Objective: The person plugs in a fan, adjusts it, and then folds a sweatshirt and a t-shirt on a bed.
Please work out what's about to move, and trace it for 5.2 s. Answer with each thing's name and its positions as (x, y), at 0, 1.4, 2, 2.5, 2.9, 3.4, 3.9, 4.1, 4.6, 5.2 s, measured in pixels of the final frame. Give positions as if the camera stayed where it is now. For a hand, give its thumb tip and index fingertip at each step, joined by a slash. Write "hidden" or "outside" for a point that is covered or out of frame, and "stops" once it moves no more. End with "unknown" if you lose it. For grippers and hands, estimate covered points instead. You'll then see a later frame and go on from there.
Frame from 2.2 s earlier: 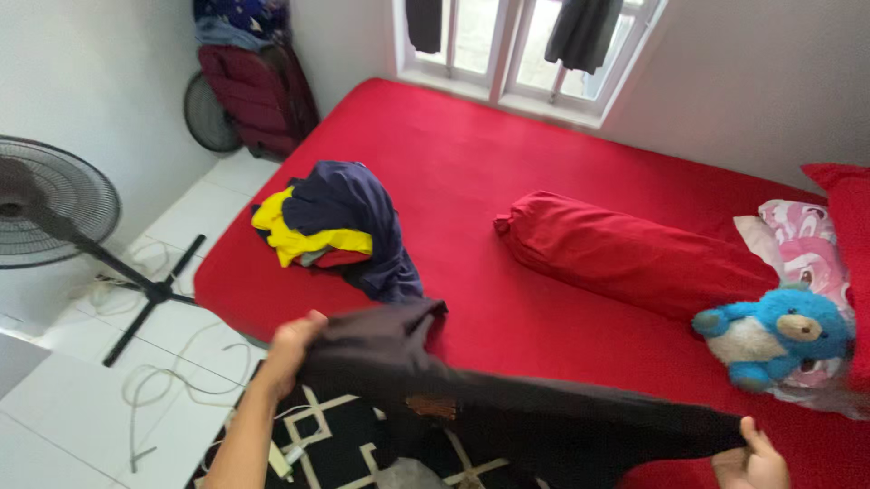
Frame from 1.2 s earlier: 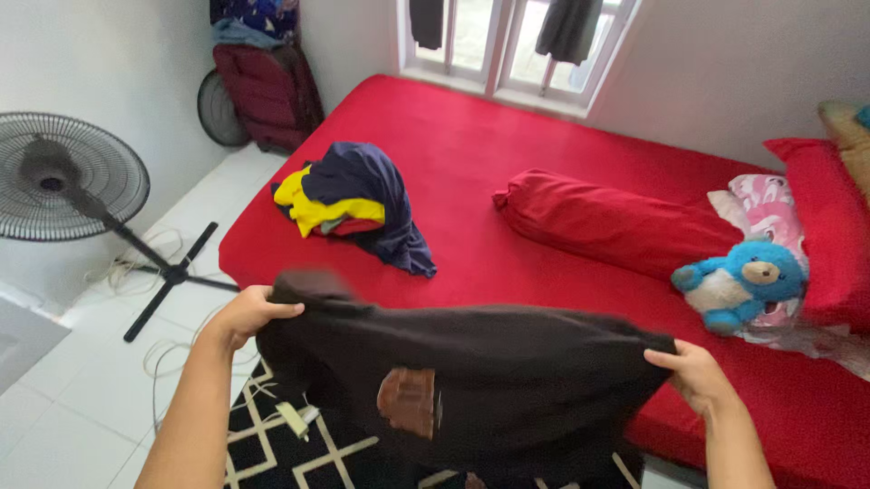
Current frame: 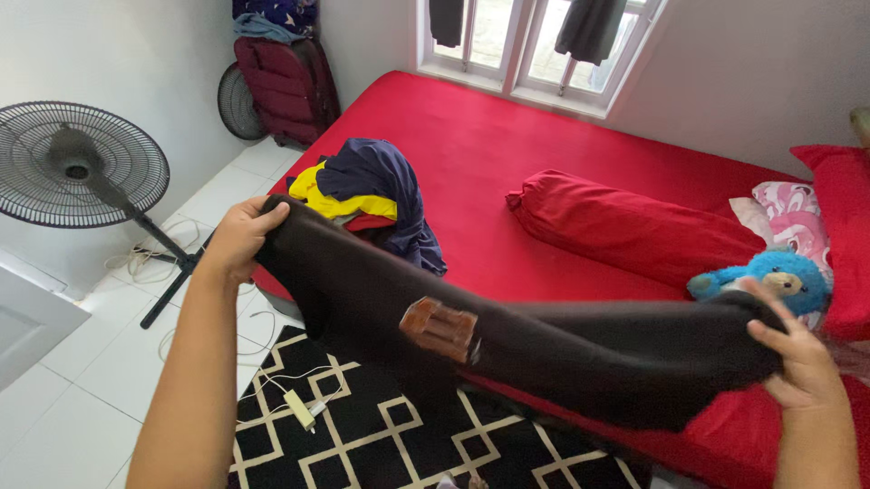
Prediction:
black sweatshirt with orange lettering: (496, 353) (585, 140) (620, 60) (561, 239) (555, 225) (548, 245) (506, 317) (507, 317) (517, 306) (521, 307)
left hand: (286, 206)/(295, 207) outside outside (420, 163)/(422, 159) (431, 138)/(422, 138) (406, 226)/(399, 219) (379, 324)/(370, 320) (366, 325)/(359, 326) (499, 322)/(502, 315) (497, 327)/(498, 314)
right hand: (753, 329)/(744, 290) outside outside (722, 268)/(728, 264) (719, 247)/(733, 247) (694, 349)/(712, 340) (632, 424)/(640, 436) (647, 429)/(650, 431) (623, 401)/(627, 397) (636, 392)/(640, 395)

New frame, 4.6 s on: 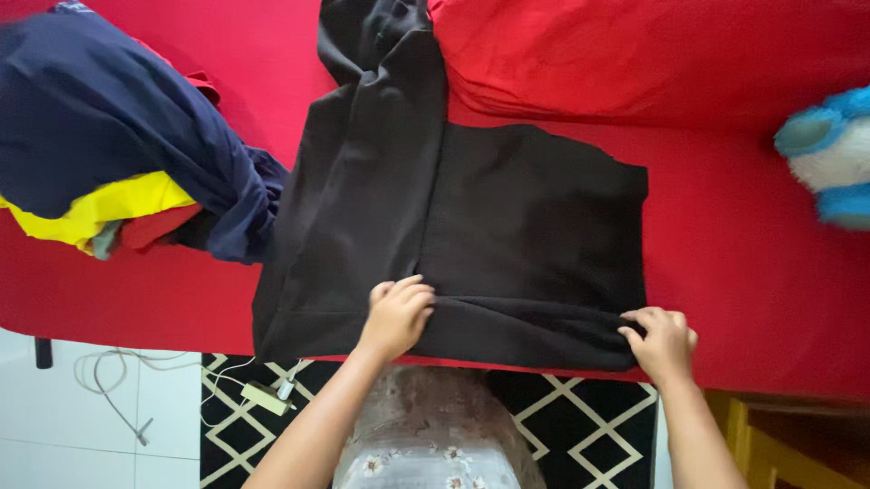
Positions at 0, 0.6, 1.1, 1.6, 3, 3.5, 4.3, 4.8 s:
black sweatshirt with orange lettering: (455, 244) (462, 240) (449, 247) (436, 249) (422, 223) (453, 239) (461, 229) (476, 226)
left hand: (430, 311)/(431, 298) (430, 313)/(426, 286) (437, 302)/(437, 293) (408, 339)/(394, 309) (327, 319)/(301, 302) (297, 299)/(310, 302) (281, 236)/(280, 222) (290, 203)/(275, 194)
right hand: (623, 330)/(628, 318) (640, 305)/(645, 303) (647, 324)/(672, 319) (576, 274)/(586, 253) (590, 184)/(581, 173) (610, 274)/(629, 255) (642, 224)/(655, 217) (673, 180)/(682, 179)

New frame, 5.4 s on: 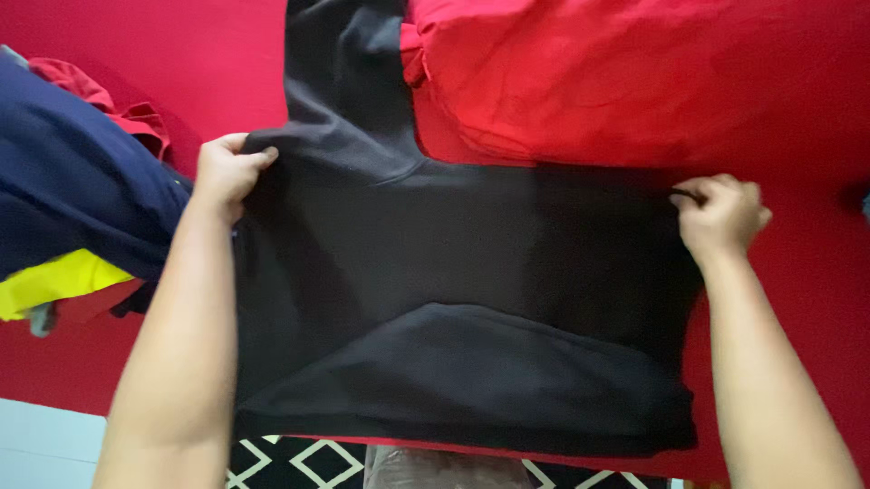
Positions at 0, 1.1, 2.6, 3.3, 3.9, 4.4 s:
black sweatshirt with orange lettering: (462, 292) (436, 363) (454, 367) (456, 381) (459, 366) (442, 379)
left hand: (278, 151)/(277, 144) (295, 390)/(280, 370) (299, 457)/(266, 405) (283, 362)/(259, 321) (396, 464)/(386, 441) (416, 466)/(418, 459)
right hand: (679, 197)/(682, 190) (641, 344)/(635, 320) (637, 342)/(639, 335) (592, 367)/(625, 344) (386, 446)/(379, 439) (470, 440)/(458, 428)

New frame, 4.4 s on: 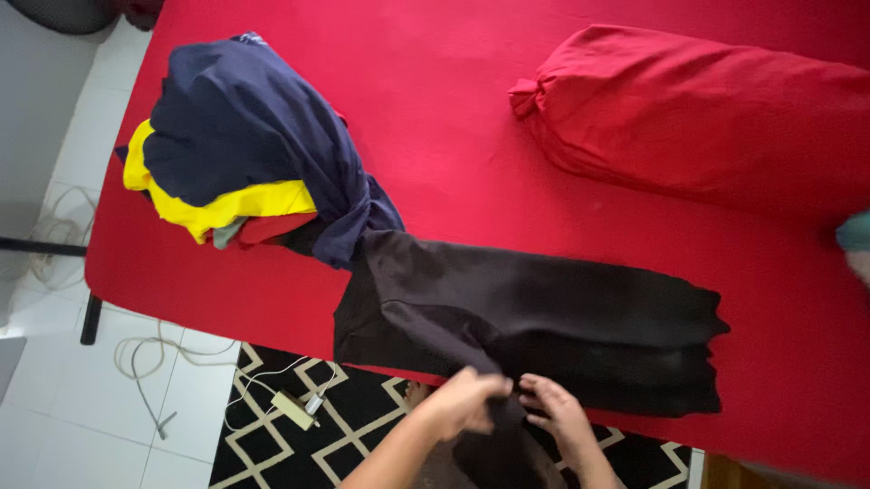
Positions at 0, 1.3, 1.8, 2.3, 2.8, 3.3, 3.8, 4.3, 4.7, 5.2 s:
black sweatshirt with orange lettering: (523, 323) (540, 321) (552, 320) (533, 320) (524, 307) (488, 301) (459, 311) (462, 302) (495, 299) (464, 294)
left hand: (505, 381)/(498, 387) (426, 275)/(420, 269) (447, 247)/(443, 233) (655, 401)/(658, 341) (595, 307)/(605, 310) (597, 319)/(572, 298) (426, 301)/(406, 291) (512, 314)/(488, 279) (522, 302)/(534, 276) (403, 360)/(432, 330)
right hand: (540, 382)/(525, 379) (736, 393)/(743, 394) (770, 329)/(799, 327) (711, 348)/(725, 352) (659, 346)/(687, 311) (645, 325)/(648, 304) (566, 326)/(565, 315) (540, 329)/(537, 308) (539, 334)/(546, 294) (444, 335)/(443, 283)

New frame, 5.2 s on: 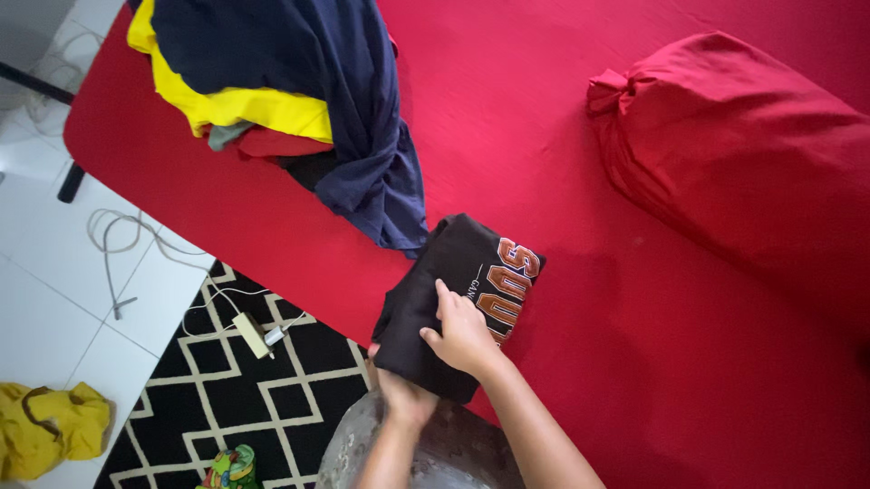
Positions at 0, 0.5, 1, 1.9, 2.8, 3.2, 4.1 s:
black sweatshirt with orange lettering: (459, 299) (451, 303) (461, 308) outside outside outside outside
left hand: (373, 345)/(413, 323) (407, 339)/(409, 338) (428, 339)/(428, 327) (647, 478)/(657, 484) outside outside (779, 454)/(764, 400)
right hand: (424, 335)/(441, 281) (459, 289)/(466, 252) (495, 296)/(512, 263) (607, 483)/(589, 447) outside outside outside

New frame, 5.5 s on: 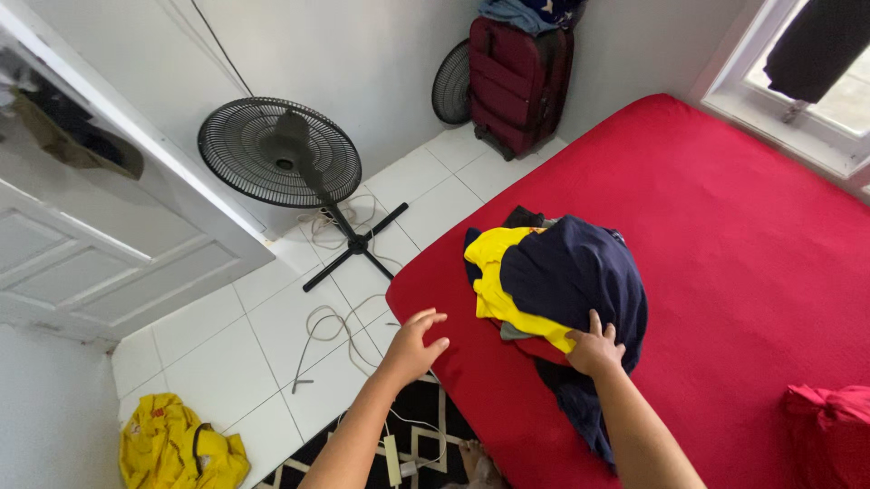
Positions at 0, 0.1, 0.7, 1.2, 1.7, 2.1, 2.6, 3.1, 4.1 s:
navy blue t-shirt: (578, 278) (583, 275) (612, 322) outside outside outside outside outside outside
left hand: (446, 342)/(443, 318) (445, 333)/(443, 312) (593, 328)/(560, 228) (644, 320)/(679, 301) (688, 433)/(712, 419) outside outside outside (692, 452)/(690, 437)
right hand: (570, 358)/(568, 334) (568, 342)/(577, 317) (645, 248)/(673, 183) outside outside unknown

